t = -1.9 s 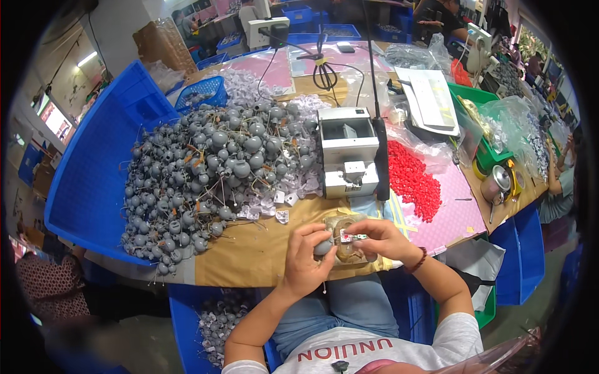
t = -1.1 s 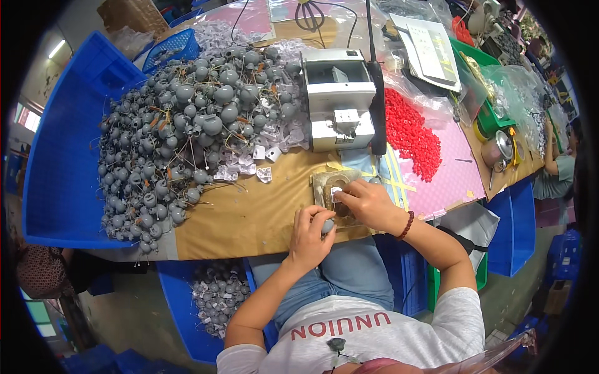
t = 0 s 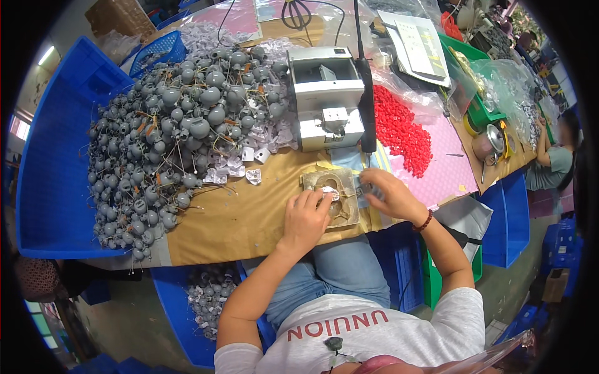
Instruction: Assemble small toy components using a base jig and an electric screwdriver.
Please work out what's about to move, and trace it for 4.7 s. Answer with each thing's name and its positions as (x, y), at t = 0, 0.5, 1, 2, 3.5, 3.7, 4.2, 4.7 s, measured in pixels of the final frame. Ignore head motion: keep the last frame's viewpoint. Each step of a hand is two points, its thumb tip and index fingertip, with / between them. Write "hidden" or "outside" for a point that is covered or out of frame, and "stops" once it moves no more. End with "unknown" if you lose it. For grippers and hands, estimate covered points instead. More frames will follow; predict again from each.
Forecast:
black electric screwdriver: (367, 105) (367, 105) (367, 105) (367, 105) hidden (418, 101) (432, 92) (342, 62)
small gray ball with string: (367, 188) (360, 169) (332, 183) hidden hidden hidden hidden (332, 183)
left hand: (323, 212)/(331, 196) (324, 213)/(329, 197) (322, 213)/(326, 201) (341, 189)/(337, 176) (342, 163)/(337, 156) (351, 171)/(347, 165) (332, 195)/(331, 181) (330, 200)/(326, 184)
right hand: (369, 195)/(365, 182) (359, 180)/(354, 166) (330, 193)/(340, 181) (347, 170)/(345, 158) (451, 83)/(451, 91) (463, 112)/(463, 112) (384, 109)/(398, 82) (313, 80)/(325, 68)

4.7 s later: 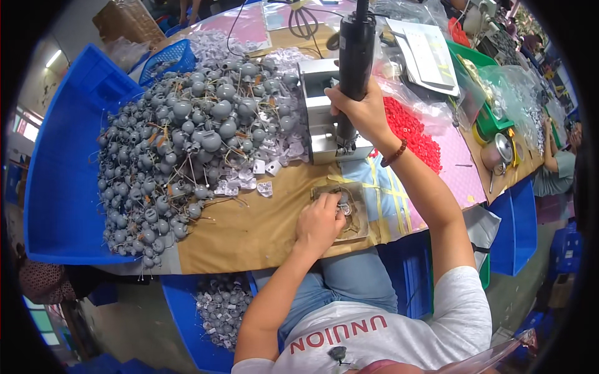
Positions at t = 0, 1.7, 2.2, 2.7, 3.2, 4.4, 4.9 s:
black electric screwdriver: (354, 75) (363, 57) (367, 74) (378, 139) (377, 153) (401, 127) (379, 122)
right hand: (325, 94)/(337, 82) (333, 70)/(350, 46) (337, 90)/(348, 81) (342, 170)/(349, 130) (338, 186)/(346, 161) (370, 147)/(376, 137) (342, 193)/(341, 189)

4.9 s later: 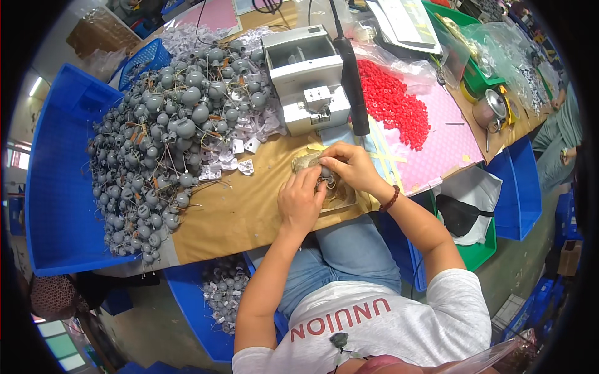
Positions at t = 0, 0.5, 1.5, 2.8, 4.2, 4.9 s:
large gray ball with string: hidden hidden hidden hidden (268, 231) (311, 212)
left hand: (322, 184)/(319, 169) (324, 183)/(319, 169) (255, 170)/(251, 163) (239, 152)/(227, 135) (273, 195)/(291, 180) (322, 210)/(318, 197)
right hand: (322, 161)/(322, 157) (313, 139)/(313, 141) (388, 128)/(386, 125) (328, 185)/(326, 178) (312, 185)/(301, 167) (335, 180)/(326, 177)

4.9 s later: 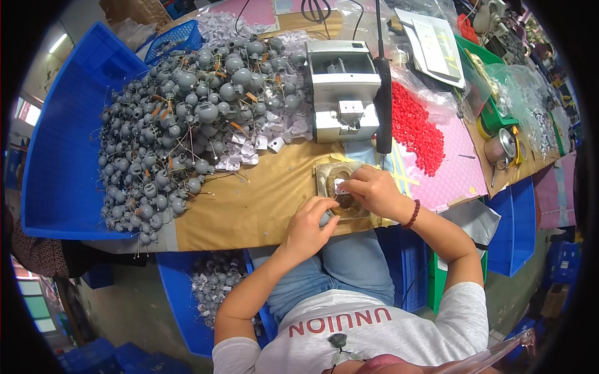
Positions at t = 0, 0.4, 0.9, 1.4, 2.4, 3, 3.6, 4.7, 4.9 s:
black electric screwdriver: (383, 105) (383, 105) (383, 105) (383, 105) (383, 105) (383, 105) (401, 60) (378, 126) (377, 153)
small gray ball with string: hidden hidden hidden (387, 191) (346, 177) (345, 176) (345, 175) hidden hidden
left hand: (336, 219)/(334, 206) (333, 217)/(333, 206) (334, 207)/(332, 195) (338, 197)/(343, 189) (337, 202)/(339, 192) (340, 193)/(340, 176) (340, 194)/(341, 177) (340, 192)/(337, 182) (341, 193)/(338, 182)
right hand: (352, 192)/(344, 188) (355, 199)/(344, 190) (357, 200)/(345, 191) (377, 197)/(371, 180) (348, 185)/(344, 168) (372, 134)/(379, 114) (358, 74)/(373, 48) (339, 157)/(350, 117) (340, 176)/(342, 161)

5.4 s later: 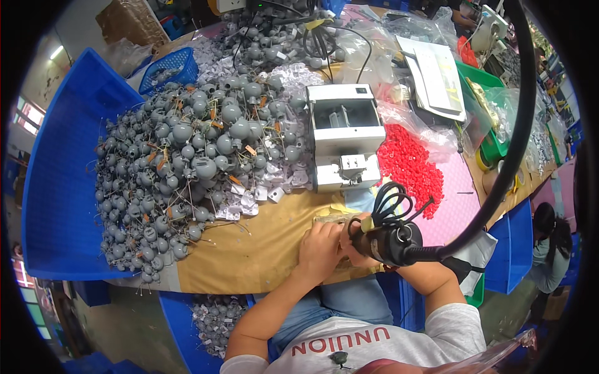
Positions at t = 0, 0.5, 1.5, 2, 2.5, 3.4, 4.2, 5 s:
black electric screwdriver: (386, 243) (385, 249) (387, 156) stops
left hand: (342, 240)/(343, 225) (341, 244)/(342, 228) (340, 243)/(339, 229) (340, 241)/(338, 227) (340, 244)/(337, 231) (283, 199)/(285, 190) (338, 244)/(337, 230) (245, 190)/(242, 185)
right hand: (356, 231)/(354, 228) (344, 252)/(344, 242) (349, 225)/(348, 216) (342, 201)/(343, 203) (340, 206)/(338, 203) (408, 191)/(407, 188) (350, 238)/(353, 234) (354, 239)/(354, 222)

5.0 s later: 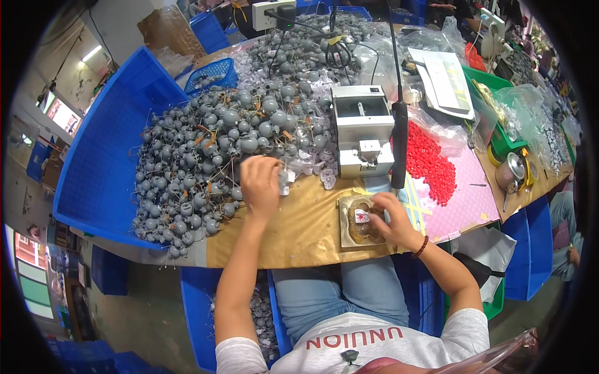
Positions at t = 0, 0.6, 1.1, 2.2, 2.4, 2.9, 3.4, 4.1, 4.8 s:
black electric screwdriver: (400, 144) (400, 144) (400, 144) (400, 144) (400, 144) (400, 144) (400, 144) (417, 128) (371, 107)
large gray ball with string: (280, 178) (350, 257) (346, 246) (324, 223) (325, 223) (324, 221) hidden hidden hidden
small gray ball with string: hidden hidden hidden (393, 212) (398, 203) (364, 207) stops
left hand: (278, 167)/(276, 162) (360, 235)/(362, 217) (352, 252)/(350, 232) (355, 237)/(359, 217) (355, 237)/(359, 217) (354, 235)/(358, 219) (357, 226)/(358, 212) stops
right hand: (371, 219)/(371, 201) (366, 234)/(358, 226) (371, 222)/(365, 217) (395, 219)/(389, 207) (391, 211)/(391, 197) (364, 215)/(361, 202) (363, 215)/(364, 196) (404, 143)/(419, 120) (352, 124)/(361, 107)

